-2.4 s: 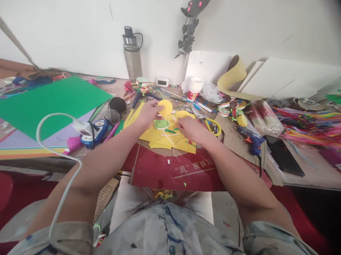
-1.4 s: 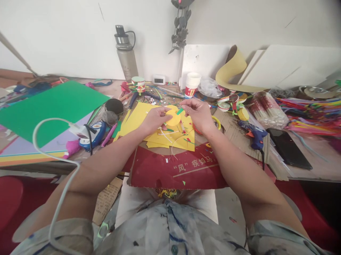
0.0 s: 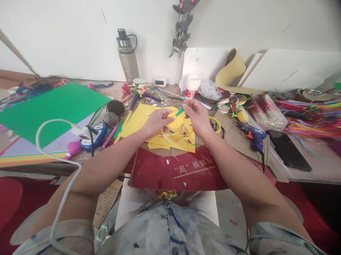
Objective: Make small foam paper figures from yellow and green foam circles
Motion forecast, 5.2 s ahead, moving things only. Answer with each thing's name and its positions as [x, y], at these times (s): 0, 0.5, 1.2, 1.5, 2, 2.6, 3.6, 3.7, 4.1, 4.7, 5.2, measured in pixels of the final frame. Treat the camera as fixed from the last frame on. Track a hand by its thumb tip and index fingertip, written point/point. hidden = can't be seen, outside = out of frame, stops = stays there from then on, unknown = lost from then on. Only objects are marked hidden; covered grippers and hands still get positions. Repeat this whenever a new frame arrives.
yellow foam circle: [175, 118] [175, 117] [175, 119] [175, 118] [170, 113] [170, 116] [172, 116] [173, 117] stops
green foam strip: [180, 112] [180, 111] [182, 112] [182, 111] [172, 102] [173, 106] [176, 105] [177, 107] [179, 109] [179, 111] [178, 112]
left hand: [175, 119]/[176, 116] [175, 120]/[175, 116] [174, 121]/[175, 119] [175, 120]/[175, 117] [174, 112]/[167, 109] [173, 117]/[168, 114] [176, 115]/[168, 111] [176, 117]/[169, 113] [175, 118]/[170, 114] stops
right hand: [181, 105]/[182, 104] [178, 109]/[181, 107] [177, 115]/[179, 105] [176, 114]/[180, 104] [179, 111]/[179, 110] [171, 115]/[176, 120] [175, 109]/[178, 111] [173, 111]/[178, 113] [174, 114]/[180, 117] [173, 116]/[176, 117] [172, 116]/[176, 118]

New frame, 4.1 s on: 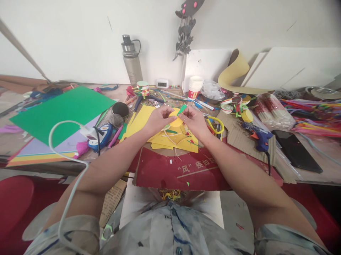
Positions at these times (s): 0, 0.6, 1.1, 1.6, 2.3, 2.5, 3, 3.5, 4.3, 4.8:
green foam strip: [182, 110] [181, 112] [181, 113] [179, 105] [176, 103] [177, 103] [175, 103] [176, 102] [174, 102] [169, 101]
white-rimmed green paper cup base: [165, 127] [165, 127] [165, 127] [165, 127] [165, 120] [166, 119] [169, 113] stops
left hand: [177, 118]/[173, 115] [175, 119]/[173, 117] [176, 119]/[173, 117] [176, 111]/[170, 110] [157, 117]/[159, 117] [159, 115]/[159, 113] [170, 115]/[166, 111] [176, 110]/[175, 107] [180, 115]/[177, 109] [178, 114]/[175, 108]
right hand: [176, 114]/[183, 117] [175, 116]/[179, 118] [174, 117]/[179, 118] [170, 124]/[169, 108] [167, 123]/[172, 110] [167, 121]/[176, 109] [166, 123]/[175, 111] [168, 121]/[176, 109] [174, 122]/[175, 108] [172, 121]/[172, 107]

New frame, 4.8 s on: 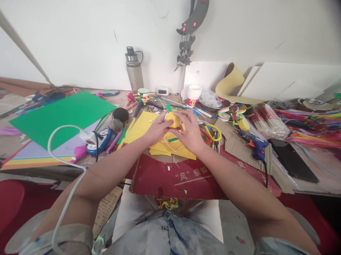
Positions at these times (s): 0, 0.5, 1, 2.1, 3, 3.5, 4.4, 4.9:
yellow foam circle: [172, 120] [173, 118] [176, 121] [177, 119] [176, 122] [176, 121] [165, 114] [164, 114]
green foam strip: [169, 108] [168, 108] [173, 110] [178, 112] [174, 114] [174, 114] [160, 106] [158, 105]
left hand: [177, 121]/[174, 115] [173, 123]/[173, 114] [177, 128]/[178, 119] [176, 121]/[173, 121] [177, 120]/[172, 123] [177, 119]/[172, 121] [167, 111]/[164, 113] [165, 111]/[162, 113]
right hand: [171, 127]/[172, 114] [177, 124]/[181, 112] [176, 120]/[180, 119] [176, 120]/[182, 122] [173, 124]/[178, 125] [173, 123]/[179, 125] [176, 127]/[176, 130] [180, 142]/[178, 144]

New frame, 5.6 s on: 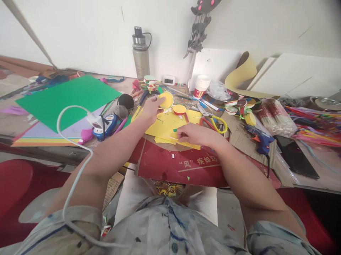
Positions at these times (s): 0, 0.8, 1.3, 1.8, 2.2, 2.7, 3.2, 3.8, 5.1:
yellow foam circle: [166, 100] [165, 99] [167, 101] [169, 103] [171, 104] stops
green foam strip: [160, 91] [159, 90] [162, 91] [166, 92] [167, 93] [168, 93] [169, 96] stops
blue hot glue gun: [262, 138] [262, 138] [262, 138] [262, 138] [269, 136] [277, 134] [285, 132] [198, 105] [191, 114]
left hand: [167, 97]/[165, 99] [166, 96]/[163, 99] [168, 98]/[165, 100] [173, 100]/[167, 101] [175, 101]/[171, 102] [172, 102]/[170, 103] [176, 103]/[170, 105] [170, 105]/[167, 105] [170, 104]/[170, 106]
right hand: [181, 140]/[181, 142] [181, 166]/[182, 168] [186, 116]/[184, 118] [200, 108]/[196, 107] [246, 123]/[263, 118] unknown

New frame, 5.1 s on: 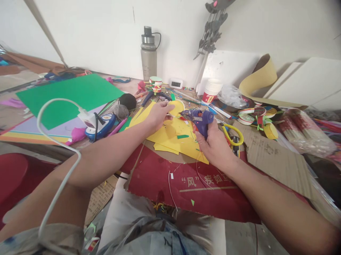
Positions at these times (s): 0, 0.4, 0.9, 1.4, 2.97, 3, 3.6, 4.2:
green foam strip: [183, 137] [183, 137] [183, 137] [183, 137] [183, 137] [183, 137] [181, 136] [188, 118]
blue hot glue gun: [200, 119] [200, 119] [201, 119] [201, 119] [280, 150] [281, 151] [284, 159] [284, 159]
left hand: [175, 106]/[175, 108] [177, 107]/[176, 108] [179, 108]/[176, 109] [178, 106]/[175, 108] [177, 104]/[175, 105] [177, 104]/[175, 104] [179, 106]/[175, 106] [185, 105]/[179, 106]

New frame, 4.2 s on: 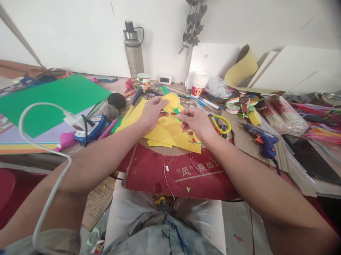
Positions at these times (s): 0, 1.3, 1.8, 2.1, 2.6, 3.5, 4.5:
left hand: [174, 100]/[168, 102] [176, 103]/[170, 104] [173, 104]/[170, 103] [175, 106]/[171, 102] [176, 113]/[171, 103] [175, 114]/[172, 104] [178, 106]/[175, 106]

